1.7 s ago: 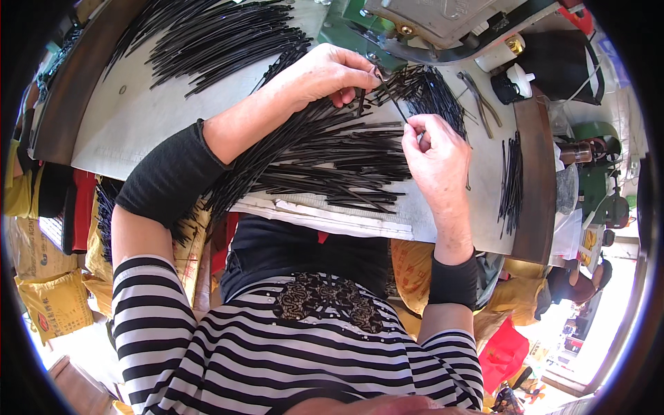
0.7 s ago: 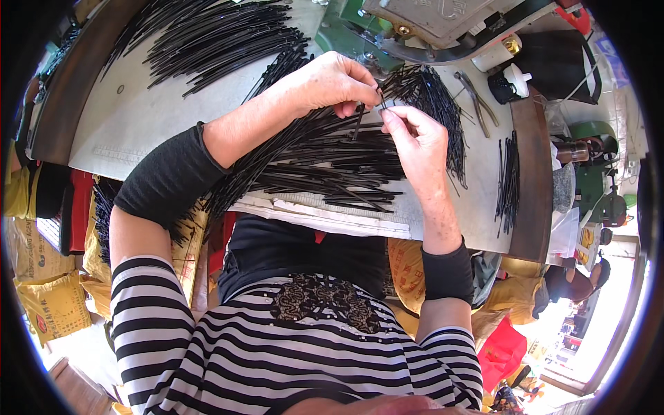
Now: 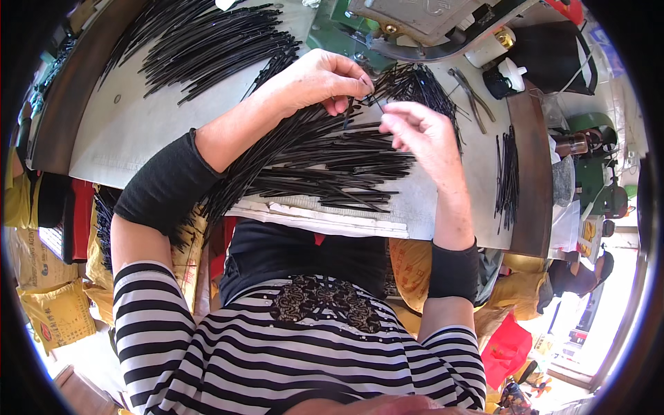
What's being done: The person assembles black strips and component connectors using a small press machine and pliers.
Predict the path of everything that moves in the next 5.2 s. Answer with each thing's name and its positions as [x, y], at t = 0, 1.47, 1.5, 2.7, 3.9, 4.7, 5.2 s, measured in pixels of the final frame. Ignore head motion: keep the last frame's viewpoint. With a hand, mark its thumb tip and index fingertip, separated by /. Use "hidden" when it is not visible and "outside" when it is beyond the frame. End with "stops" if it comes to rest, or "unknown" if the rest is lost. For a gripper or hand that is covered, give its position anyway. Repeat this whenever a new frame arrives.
short black channel strip: [349, 110] [353, 108] [353, 108] [345, 92] [337, 66] [357, 96] [380, 104]
thin black wire connector: [378, 105] [396, 101] [394, 101] [377, 90] [355, 74] hidden hidden
left hand: [370, 90]/[369, 90] [367, 93]/[372, 87] [367, 91]/[371, 84] [363, 82]/[367, 79] [355, 59]/[353, 68] [374, 83]/[369, 95] [263, 56]/[263, 54]
right hand: [392, 118]/[388, 109] [402, 96]/[403, 93] [397, 99]/[399, 94] [386, 107]/[375, 105] [379, 83]/[368, 82] [410, 74]/[396, 69] [414, 70]/[399, 68]

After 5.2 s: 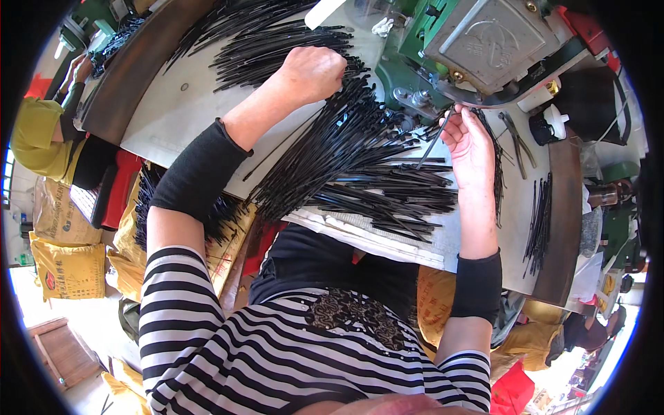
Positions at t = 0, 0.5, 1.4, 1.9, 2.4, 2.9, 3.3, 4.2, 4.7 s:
short black channel strip: [435, 140] [441, 149] [441, 151] [431, 175] [426, 174] [431, 174] [434, 172] stops
black strip with end connector: hidden hidden hidden hidden [368, 87] [389, 102] stops
left hand: [333, 77]/[332, 75] [326, 65]/[322, 64] [327, 75]/[322, 71] [335, 80]/[335, 74] [372, 87]/[375, 82] [406, 96]/[401, 104] [406, 99]/[404, 107] [405, 94]/[404, 106] [404, 94]/[403, 106]
right hand: [469, 112]/[455, 108] [467, 113]/[453, 108] [464, 112]/[450, 109] [434, 119]/[420, 121] [424, 120]/[411, 121] [425, 121]/[411, 121] stops

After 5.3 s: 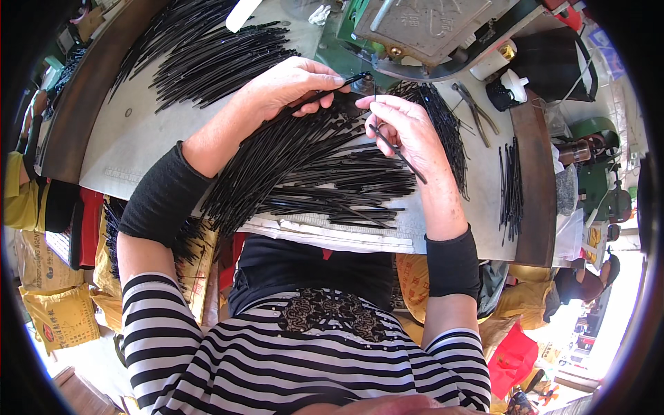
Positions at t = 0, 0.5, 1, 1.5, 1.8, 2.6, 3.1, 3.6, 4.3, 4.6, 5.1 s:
short black channel strip: [397, 153] [402, 155] [380, 146] [373, 118] [368, 102] [388, 78] [384, 76] [382, 78] [362, 112] [364, 87] [369, 151]
thin black wire connector: [375, 90] [377, 90] [361, 108] hidden hidden hidden hidden hidden hidden hidden hidden
black strip with end connector: [328, 91] [330, 91] [328, 90] [334, 89] [324, 117] [349, 70] [350, 71] [349, 72] [347, 106] [360, 84] [368, 146]
left hand: [343, 80]/[345, 93] [344, 81]/[344, 94] [342, 80]/[344, 93] [343, 83]/[343, 95] [349, 102]/[344, 114] [341, 67]/[334, 79] [342, 67]/[339, 79] [337, 68]/[333, 80] [349, 98]/[341, 104] [310, 93]/[299, 82] [339, 77]/[333, 81]
right hand: [377, 104]/[362, 106] [383, 104]/[368, 107] [369, 114]/[352, 117] [353, 124]/[341, 132] [365, 116]/[358, 120] [417, 84]/[403, 81] [416, 85]/[405, 82] [411, 85]/[399, 83] [363, 115]/[364, 102] [377, 108]/[374, 100] [363, 129]/[352, 122]

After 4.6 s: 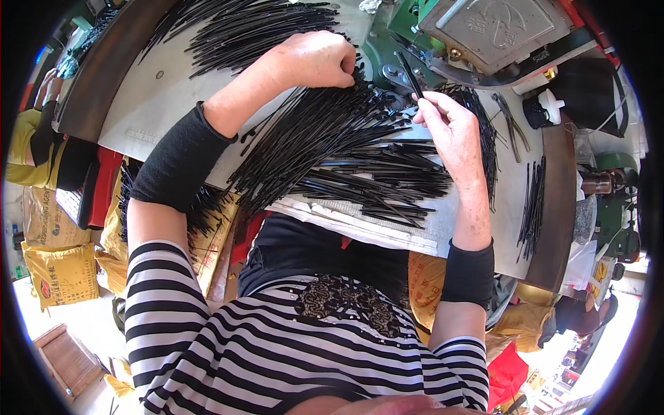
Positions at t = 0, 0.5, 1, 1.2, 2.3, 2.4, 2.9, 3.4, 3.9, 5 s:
short black channel strip: [413, 83] [411, 147] [406, 150] [406, 150] [409, 142] [407, 141] [421, 143] stops
black strip with end connector: [409, 79] [409, 142] [403, 148] [403, 147] [404, 142] [402, 141] [415, 143] [403, 139] [405, 139] [400, 134]
left hand: [357, 80]/[346, 66] [390, 68]/[382, 71] [402, 77]/[405, 73] [404, 79]/[408, 75] [413, 68]/[409, 69] [413, 70]/[405, 77] [417, 70]/[413, 83] [419, 78]/[408, 96] stops
right hand: [423, 106]/[421, 97] [408, 124]/[396, 116] [404, 120]/[393, 110] [408, 117]/[395, 108] [416, 105]/[402, 97] [416, 103]/[403, 98] [424, 97]/[416, 100] [420, 94]/[413, 93] stops

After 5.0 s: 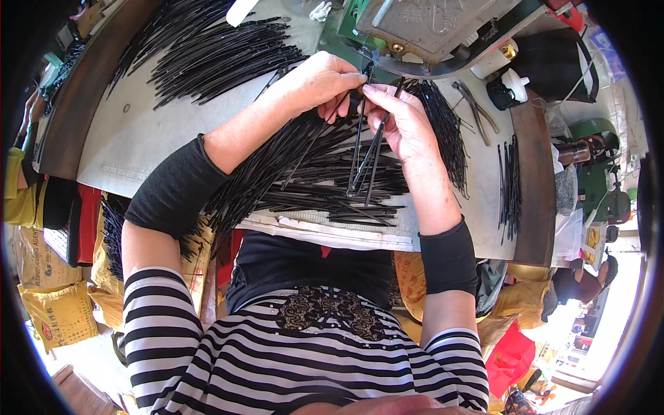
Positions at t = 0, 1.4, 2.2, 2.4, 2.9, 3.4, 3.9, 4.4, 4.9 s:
short black channel strip: [377, 140] hidden [482, 153] stops
short black channel strip: hidden hidden [352, 121] [347, 120] [366, 93] [374, 117] [384, 110] [362, 138] [365, 102]
thin black wire connector: hidden hidden hidden hidden [405, 121] [384, 120] [384, 106] [382, 122] [387, 110]
left hand: [368, 77]/[357, 99] [351, 126]/[340, 122] [364, 110]/[357, 116] [367, 108]/[364, 110] [364, 91]/[366, 88] [360, 81]/[367, 78] [361, 81]/[367, 80] [375, 138]/[372, 144] [373, 98]/[369, 105]
right hand: [371, 89]/[364, 91] [432, 141]/[438, 131] [425, 144]/[426, 139] [426, 140]/[429, 137] [410, 126]/[409, 120] [391, 116]/[385, 113] [395, 106]/[386, 102] [386, 109]/[378, 105] [397, 113]/[389, 111]

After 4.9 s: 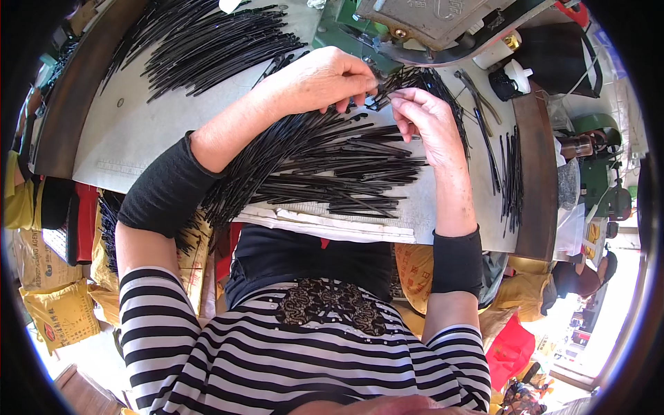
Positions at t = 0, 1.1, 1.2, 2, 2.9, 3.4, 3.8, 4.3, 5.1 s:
short black channel strip: [365, 89] [366, 66] [365, 67] [362, 67] [356, 59] [356, 61] [357, 59] [358, 60] [367, 80]
thin black wire connector: [388, 99] [382, 96] [383, 81] [378, 74] [374, 69] [374, 71] [374, 70] [373, 70] [396, 81]
left hand: [374, 86]/[369, 93] [360, 65]/[358, 82] [360, 64]/[357, 82] [360, 63]/[356, 81] [353, 57]/[351, 75] [351, 61]/[349, 77] [353, 60]/[349, 77] [354, 60]/[348, 77] [342, 69]/[335, 77]
right hand: [398, 101]/[390, 99] [393, 88]/[380, 88] [390, 91]/[377, 91] [385, 82]/[368, 82] [383, 79]/[366, 80] [381, 80]/[364, 81] [381, 79]/[364, 80] [381, 81]/[365, 82] [423, 74]/[410, 70]

